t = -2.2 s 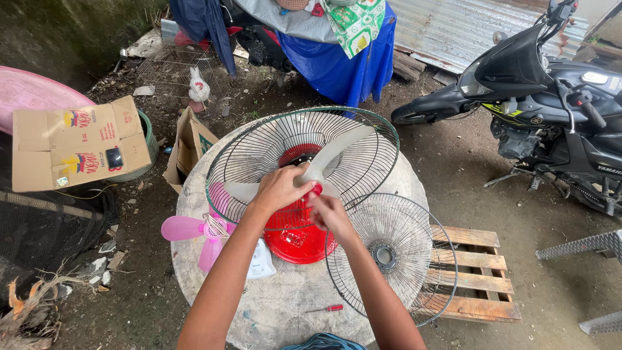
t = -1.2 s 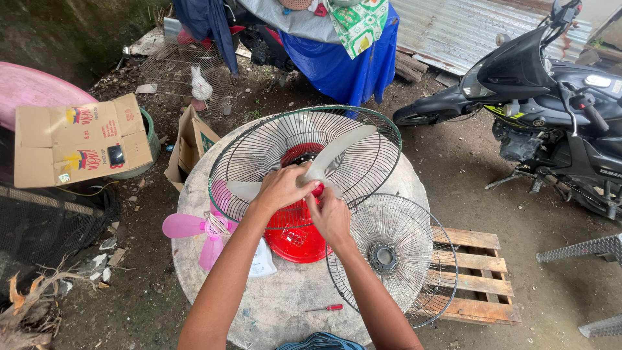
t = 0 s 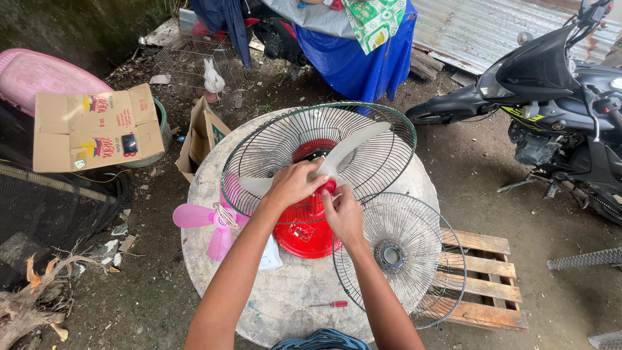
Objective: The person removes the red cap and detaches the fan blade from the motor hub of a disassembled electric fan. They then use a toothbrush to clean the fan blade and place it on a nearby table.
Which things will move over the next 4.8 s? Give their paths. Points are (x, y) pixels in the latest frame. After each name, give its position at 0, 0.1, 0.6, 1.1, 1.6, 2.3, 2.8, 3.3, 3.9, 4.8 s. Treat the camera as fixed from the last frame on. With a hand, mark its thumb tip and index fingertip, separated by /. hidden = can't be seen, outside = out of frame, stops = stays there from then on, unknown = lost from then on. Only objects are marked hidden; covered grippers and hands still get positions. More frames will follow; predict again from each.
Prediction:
left hand: (327, 178)/(323, 158) (326, 179)/(322, 158) (329, 179)/(320, 159) (329, 180)/(320, 159) (331, 180)/(320, 158) (330, 185)/(319, 159) (328, 183)/(318, 160) (327, 191)/(317, 158) stops
right hand: (324, 189)/(335, 195) (319, 195)/(335, 192) (321, 187)/(326, 199) (322, 187)/(323, 200) (318, 191)/(334, 191) (320, 192)/(333, 192) (320, 195)/(333, 175) (317, 196)/(337, 176) (320, 196)/(336, 176) (320, 196)/(330, 176)

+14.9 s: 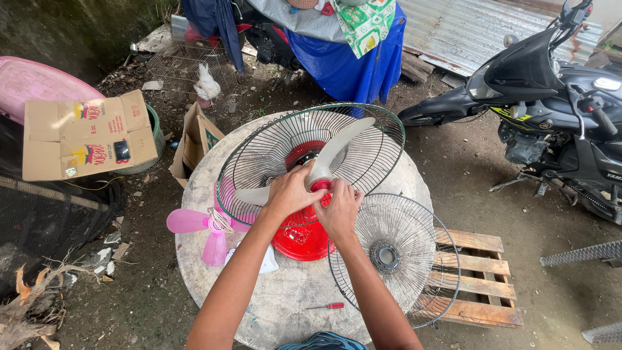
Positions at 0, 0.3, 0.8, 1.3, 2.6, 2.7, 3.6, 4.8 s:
left hand: (325, 193)/(311, 158) (325, 195)/(312, 159) (325, 194)/(312, 160) (326, 194)/(312, 159) (325, 193)/(312, 158) (325, 193)/(311, 158) (326, 193)/(311, 159) (322, 179)/(312, 160)
right hand: (315, 197)/(330, 181) (316, 199)/(326, 178) (317, 198)/(329, 178) (317, 195)/(329, 180) (316, 195)/(326, 174) (314, 195)/(327, 174) (314, 195)/(328, 179) (314, 185)/(329, 178)

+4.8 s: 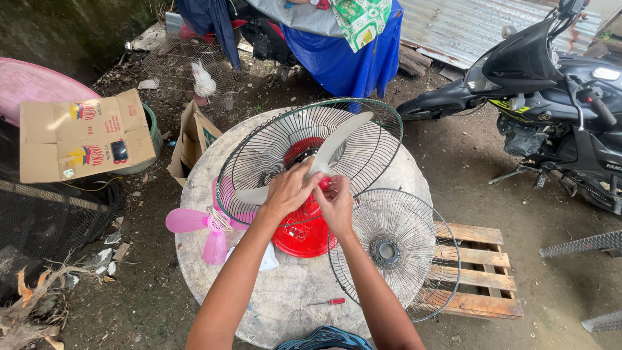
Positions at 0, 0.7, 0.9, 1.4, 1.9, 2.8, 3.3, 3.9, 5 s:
red fan cap: (326, 183) (336, 207) (361, 228) (393, 243) (380, 272) (309, 289) (321, 301) (317, 277) (318, 277)
left hand: (321, 175)/(311, 156) (310, 170)/(309, 159) (309, 173)/(308, 161) (309, 203)/(305, 181) (342, 270)/(337, 252) (307, 269)/(310, 263) (330, 308)/(322, 275) (319, 278)/(321, 255) (294, 250)/(293, 233)
right hand: (312, 181)/(328, 174) (349, 203)/(328, 194) (374, 239)/(356, 207) (377, 252)/(388, 224) (361, 272)/(372, 249) (300, 294)/(296, 258) (315, 301)/(310, 271) (329, 305)/(317, 288) (311, 242)/(310, 232)

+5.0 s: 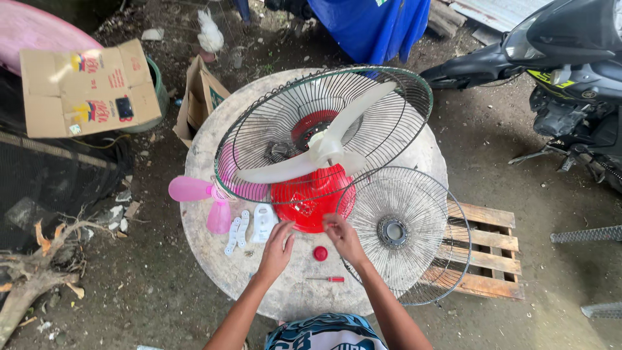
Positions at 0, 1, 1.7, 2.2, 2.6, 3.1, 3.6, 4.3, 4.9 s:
red electric fan with wire rear guard: (317, 134) (319, 124) (320, 119) (318, 126) stops
left hand: (298, 227)/(298, 209) (304, 143)/(324, 117) (307, 138)/(339, 112) (312, 141)/(339, 122) (313, 137)/(336, 119) (316, 136)/(339, 121) (291, 139)/(311, 117) (320, 146)/(314, 126) (322, 146)/(319, 124)
right hand: (317, 219)/(317, 209) (301, 136)/(347, 124) (305, 139)/(341, 121) (303, 144)/(341, 121) (309, 137)/(341, 125) (308, 159)/(337, 130) (319, 165)/(326, 124) (317, 158)/(324, 123) (312, 160)/(325, 135)

